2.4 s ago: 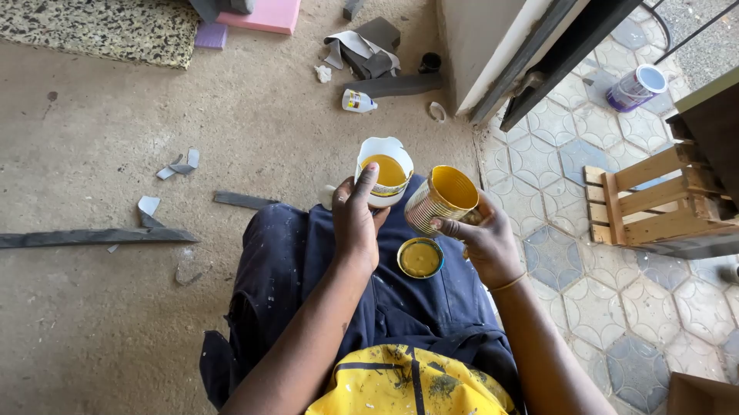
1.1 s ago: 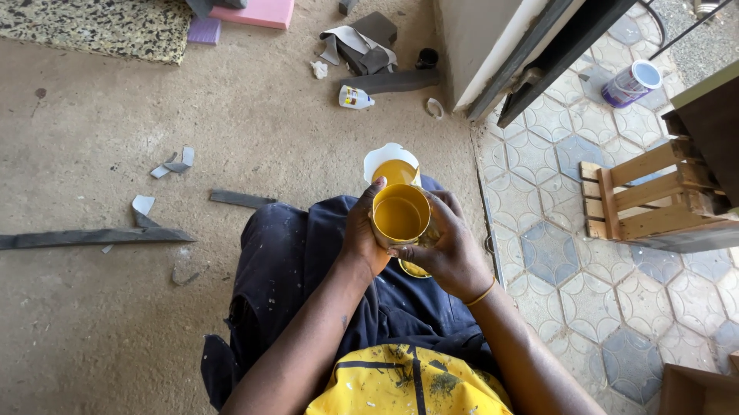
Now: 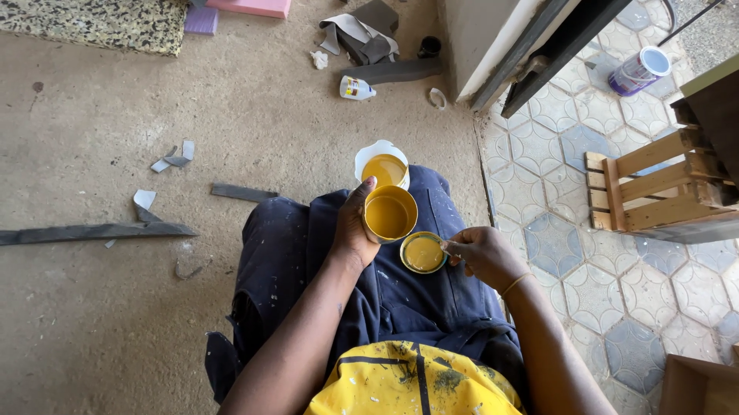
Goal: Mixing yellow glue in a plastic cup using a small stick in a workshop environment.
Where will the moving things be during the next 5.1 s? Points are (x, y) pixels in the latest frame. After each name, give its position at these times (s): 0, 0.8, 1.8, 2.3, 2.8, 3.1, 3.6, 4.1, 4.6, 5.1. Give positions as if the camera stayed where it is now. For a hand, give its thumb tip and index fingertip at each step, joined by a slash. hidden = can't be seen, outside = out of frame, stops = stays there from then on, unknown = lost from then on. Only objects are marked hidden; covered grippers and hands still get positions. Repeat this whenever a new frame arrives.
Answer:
white cut plastic cup of yellow glue: (382, 166) (382, 168) (386, 172) (377, 172) (380, 169) (380, 169) (404, 164) (530, 153) (688, 270) outside
ribbed tin can: (389, 214) (392, 213) (393, 223) (389, 223) (390, 223) (389, 225) (405, 221) (502, 203) (626, 298) outside
round Blue Band lid: (423, 254) (439, 199) (392, 215) (388, 213) (385, 212) (388, 214) (411, 212) (522, 189) (653, 295) outside
left hand: (372, 180)/(381, 179) (375, 182)/(384, 180) (382, 178)/(387, 182) (380, 176)/(381, 185) (379, 174)/(383, 180) (380, 178)/(383, 182) (399, 172)/(400, 184) (520, 154)/(502, 169) (674, 267)/(637, 264) (731, 414)/(695, 402)
right hand: (447, 248)/(447, 254) (457, 198)/(461, 194) (386, 247)/(399, 185) (372, 236)/(400, 186) (388, 243)/(387, 176) (385, 241)/(398, 182) (525, 187)/(486, 224) (581, 254)/(564, 245) outside outside

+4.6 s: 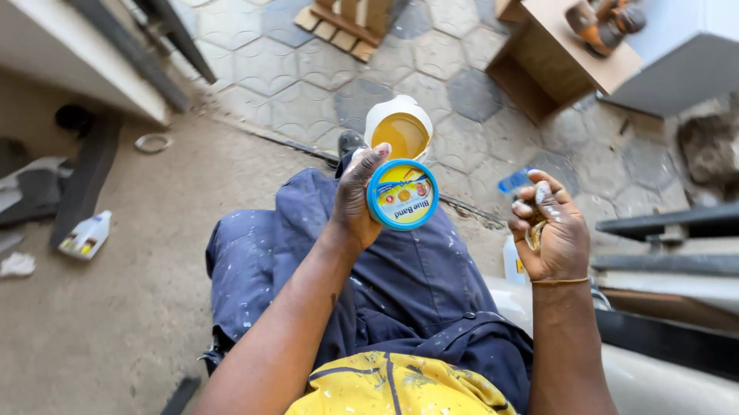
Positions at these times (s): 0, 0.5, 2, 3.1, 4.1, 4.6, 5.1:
white cut plastic cup of yellow glue: (398, 130) (531, 150) (523, 93) outside outside outside (195, 62)
ribbed tin can: (401, 197) (511, 200) (518, 119) outside outside outside (311, 106)
round Blue Band lid: (403, 194) (512, 200) (519, 118) outside outside outside (308, 100)
blue plastic bottle: (515, 182) (515, 182) (556, 111) outside outside outside outside
dark blue bottle cap: (533, 172) (533, 172) (564, 132) outside outside outside outside
white cotton wad: hidden (495, 150) (498, 85) outside outside outside (193, 149)
left hand: (390, 143)/(376, 162) (524, 150)/(507, 161) (523, 90)/(511, 99) outside outside outside (222, 92)/(220, 98)
right hand: (543, 182)/(534, 178) (669, 240)/(648, 238) (556, 125)/(569, 128) outside outside outside outside

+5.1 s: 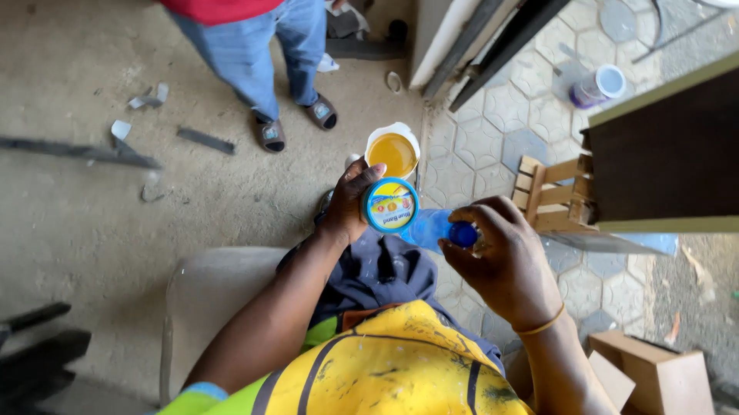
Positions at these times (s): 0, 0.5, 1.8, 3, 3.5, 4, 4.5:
white cut plastic cup of yellow glue: (393, 152) (270, 156) outside outside outside outside outside
ribbed tin can: (388, 207) (293, 202) outside outside outside outside outside
round Blue Band lid: (390, 205) (295, 199) outside outside outside outside outside
blue plastic bottle: (432, 231) (315, 207) outside outside outside outside outside
dark blue bottle cap: (463, 234) (347, 192) outside outside outside outside outside
white cotton wad: (352, 160) hidden hidden outside outside outside outside
left hand: (380, 168)/(382, 164) (267, 171)/(272, 169) outside outside outside outside outside
right hand: (443, 240)/(454, 217) (336, 206)/(332, 182) outside outside outside outside outside

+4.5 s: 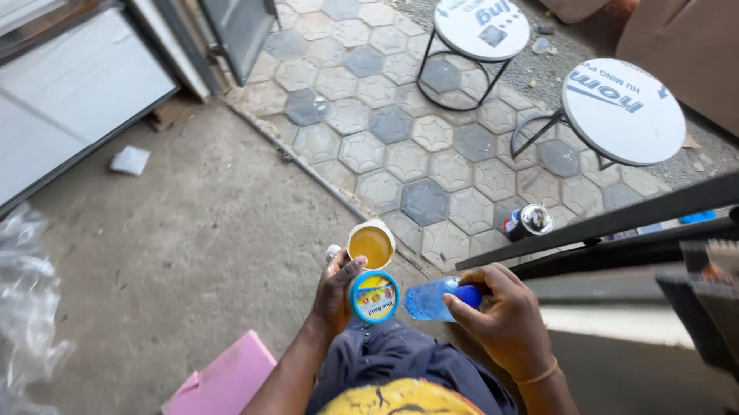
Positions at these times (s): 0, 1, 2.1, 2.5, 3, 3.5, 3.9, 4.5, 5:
white cut plastic cup of yellow glue: (371, 244) outside outside outside outside outside outside outside outside
ribbed tin can: (373, 299) outside outside outside outside outside outside outside outside
round Blue Band lid: (374, 296) outside outside outside outside outside outside outside outside
blue plastic bottle: (434, 300) outside outside outside outside outside outside outside outside
dark blue bottle cap: (465, 297) outside outside outside outside outside outside outside outside
white cotton wad: (334, 251) outside outside outside outside outside outside outside outside
left hand: (361, 260)/(365, 246) outside outside outside outside outside outside outside outside
right hand: (448, 298)/(462, 289) outside outside outside outside outside outside outside outside

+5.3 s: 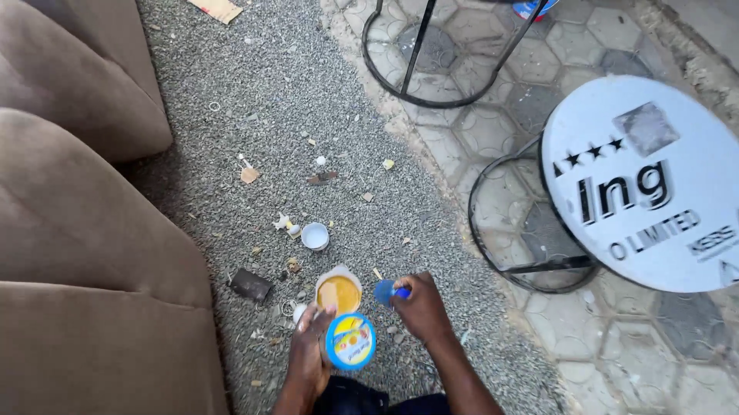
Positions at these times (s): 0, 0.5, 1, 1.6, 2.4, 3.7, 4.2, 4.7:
white cut plastic cup of yellow glue: (338, 292) (325, 256) (282, 239) (251, 252) (260, 248) (264, 255) (296, 252) (332, 262)
ribbed tin can: (345, 346) (334, 288) (295, 264) (266, 274) (274, 273) (288, 303) stops
round Blue Band lid: (351, 341) (337, 278) (296, 253) (267, 265) (274, 264) (287, 300) (284, 301) (281, 302)
blue plastic bottle: (386, 293) (383, 276) (376, 273) (340, 270) (332, 272) (332, 272) (338, 273) (369, 274)
dark blue bottle cap: (402, 293) (394, 271) (383, 262) (351, 260) hidden (327, 270) (339, 272) (378, 264)
white cotton wad: (300, 312) hidden hidden hidden hidden (237, 274) (267, 254) (296, 260)
left hand: (332, 309)/(320, 302) (321, 260)/(329, 262) (281, 241)/(288, 242) (254, 252)/(261, 251) (265, 249)/(271, 247) (267, 256)/(268, 254) (294, 261)/(293, 237) (326, 267)/(323, 256)
right hand: (392, 297)/(395, 287) (387, 281)/(384, 272) (378, 270)/(375, 260) (345, 267)/(343, 257) (323, 267)/(324, 243) (295, 317)/(296, 287) (345, 273)/(351, 248) (382, 259)/(386, 254)

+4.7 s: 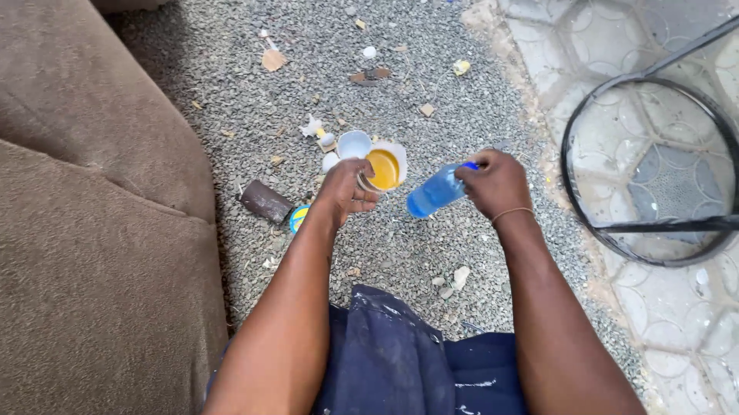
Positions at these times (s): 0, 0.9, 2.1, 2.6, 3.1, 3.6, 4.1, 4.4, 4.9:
white cut plastic cup of yellow glue: (383, 167) (445, 218) stops
blue plastic bottle: (439, 190) (506, 190) (438, 191) (444, 189) (456, 185) (465, 169) (479, 177) (479, 186) (486, 206)
dark blue bottle cap: (470, 168) (549, 166) (478, 132) (438, 132) (468, 118) (468, 134) (479, 156) (479, 165) (463, 175)
white cotton wad: (330, 163) (407, 163) (442, 123) (412, 81) (427, 91) (419, 89) (437, 110) (432, 133) (426, 145)
left hand: (372, 175)/(367, 166) (446, 185)/(422, 172) (479, 190)/(461, 153) (427, 104)/(441, 85) (464, 126)/(457, 113) (461, 141)/(454, 111) (462, 171)/(463, 143) (474, 175)/(449, 173) (458, 188)/(447, 183)
right hand: (457, 173)/(462, 168) (509, 172)/(513, 167) (480, 141)/(465, 122) (433, 212)/(423, 173) (449, 208)/(436, 169) (448, 196)/(460, 158) (467, 208)/(474, 171) (472, 218)/(473, 179) (485, 236)/(485, 201)

